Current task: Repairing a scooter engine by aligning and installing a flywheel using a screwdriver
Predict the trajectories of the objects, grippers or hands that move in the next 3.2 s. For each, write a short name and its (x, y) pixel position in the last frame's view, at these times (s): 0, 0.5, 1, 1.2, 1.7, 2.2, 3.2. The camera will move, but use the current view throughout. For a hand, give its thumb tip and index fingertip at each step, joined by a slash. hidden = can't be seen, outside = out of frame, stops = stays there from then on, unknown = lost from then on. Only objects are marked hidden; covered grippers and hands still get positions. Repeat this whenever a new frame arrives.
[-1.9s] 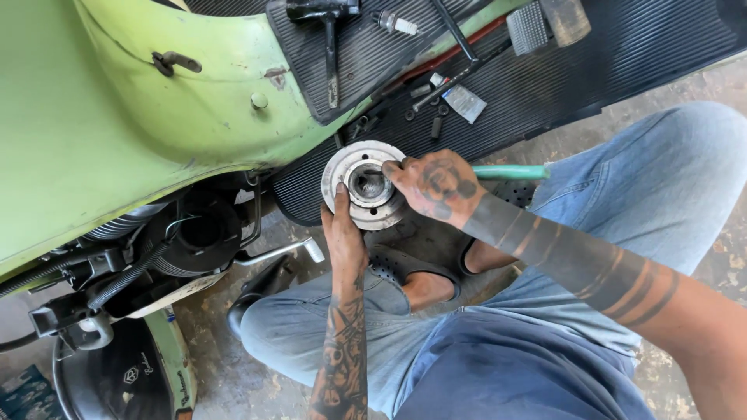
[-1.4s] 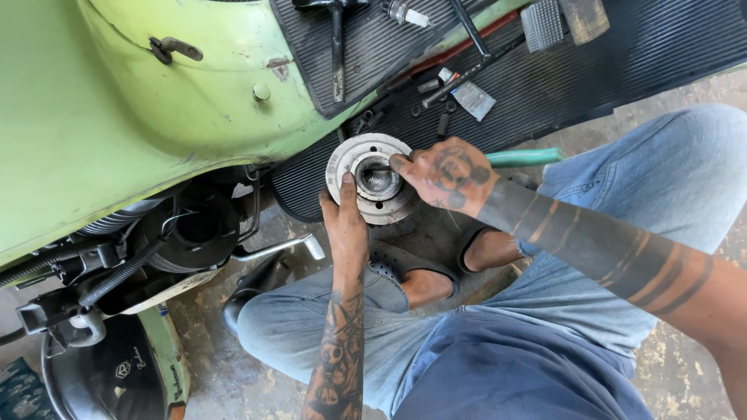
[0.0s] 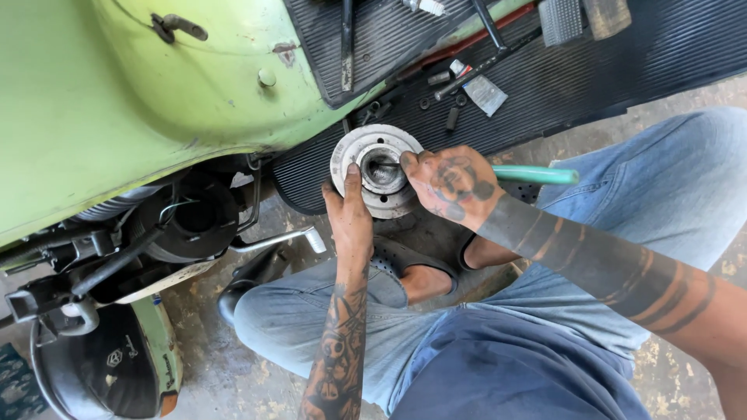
green-handled knife: (509, 173) (512, 162) (513, 158) stops
right hand: (438, 161)/(436, 153) (438, 147)/(432, 149) (444, 154)/(439, 152) (441, 144)/(433, 145) (443, 144)/(432, 157) (449, 137)/(431, 154) (446, 127)/(435, 142)

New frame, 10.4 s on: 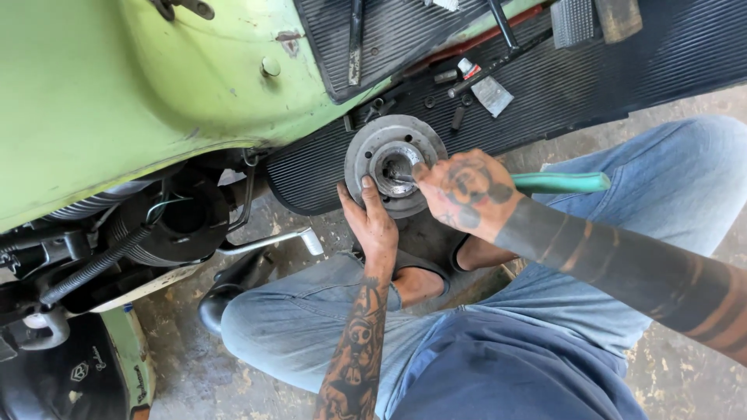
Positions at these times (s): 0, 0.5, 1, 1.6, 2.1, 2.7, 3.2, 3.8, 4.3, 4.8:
green-handled knife: (529, 183) (530, 177) (530, 176) (527, 178) (529, 183) (529, 182) (533, 186) (532, 177) (527, 161) (582, 160)
left hand: (376, 178)/(345, 172) (371, 184)/(356, 176) (375, 185)/(348, 180) (375, 182)/(340, 174) (373, 176)/(337, 176) (376, 171)/(339, 171) (379, 177)/(341, 175) (377, 165)/(344, 167) (369, 158)/(344, 162) (368, 157)/(345, 159)
right hand: (432, 180)/(427, 165) (434, 179)/(432, 171) (431, 182)/(423, 169) (429, 178)/(430, 170) (431, 180)/(432, 172) (430, 181)/(432, 172) (431, 183)/(430, 173) (434, 175)/(426, 161) (430, 167)/(423, 151) (459, 154)/(474, 152)

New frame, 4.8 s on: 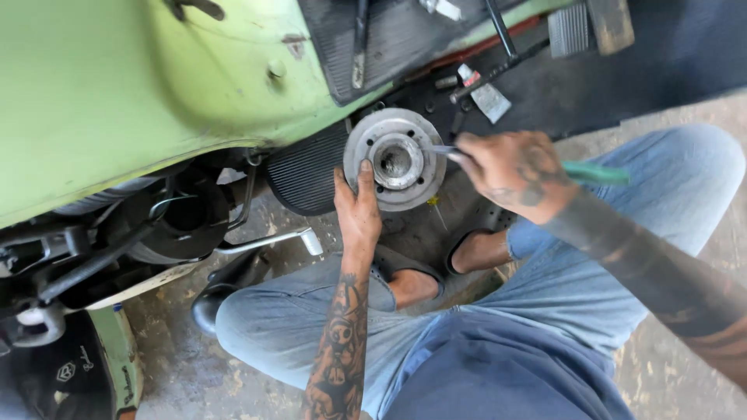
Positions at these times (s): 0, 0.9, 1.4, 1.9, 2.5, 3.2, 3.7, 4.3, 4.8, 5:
round finned metal cylinder head: (394, 160) (345, 293) (359, 360) (402, 391) outside (272, 368) (283, 332) (330, 281) (310, 299) (308, 307)
green-handled knife: (572, 171) (586, 83) (652, 164) stops
left hand: (370, 161)/(346, 162) (330, 313)/(320, 284) (292, 419)/(298, 331) outside/(254, 342) outside outside/(184, 351) (267, 389)/(203, 307) (310, 352)/(256, 261) (296, 359)/(234, 274) (296, 360)/(225, 278)
right hand: (456, 161)/(471, 160) (513, 125)/(497, 112) (527, 152)/(532, 118) (533, 331)/outside outside outside (411, 395)/(386, 360) outside outside/(344, 367) (407, 392)/(382, 362)

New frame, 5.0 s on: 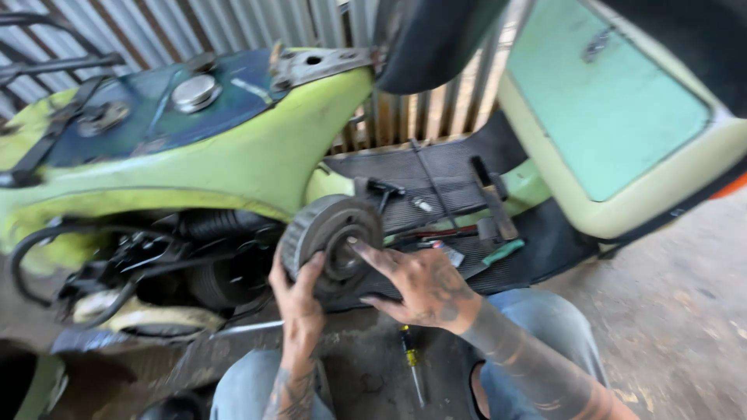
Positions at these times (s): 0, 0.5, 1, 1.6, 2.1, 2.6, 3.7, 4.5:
round finned metal cylinder head: (333, 245) (337, 245) (352, 247) (354, 253) (347, 261) (387, 284) (356, 268) (331, 261)
left hand: (324, 253)/(299, 229) (329, 236)/(295, 224) (320, 258)/(321, 228) (321, 270)/(314, 233) (290, 282)/(312, 255) (325, 272)/(363, 262) (319, 294)/(315, 247) (290, 281)/(296, 242)
right hand: (367, 298)/(365, 249) (367, 307)/(359, 256) (355, 329)/(355, 259) (359, 335)/(368, 249) (401, 281)/(399, 252) (433, 289)/(428, 219) (371, 351)/(372, 296) (367, 324)/(356, 261)

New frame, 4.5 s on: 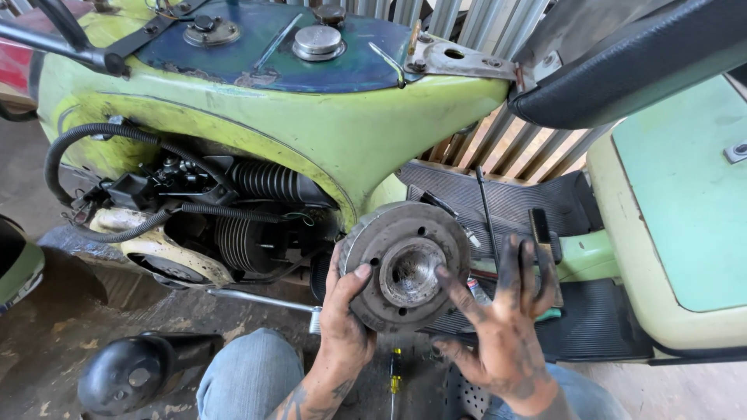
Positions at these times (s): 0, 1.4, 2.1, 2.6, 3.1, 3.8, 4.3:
round finned metal cylinder head: (405, 267) (421, 284) (424, 287) (430, 308) (474, 291) (489, 301) (485, 296)
left hand: (359, 275)/(367, 233) (379, 274)/(384, 243) (361, 272)/(389, 248) (355, 295)/(405, 237) (383, 251)/(410, 229) (397, 264)/(446, 258) (393, 260)/(428, 242)
right hand: (430, 351)/(434, 277) (421, 372)/(422, 304) (452, 355)/(464, 299) (439, 369)/(501, 283) (483, 343)/(544, 291) (507, 362)/(534, 275) (505, 348)/(565, 292)

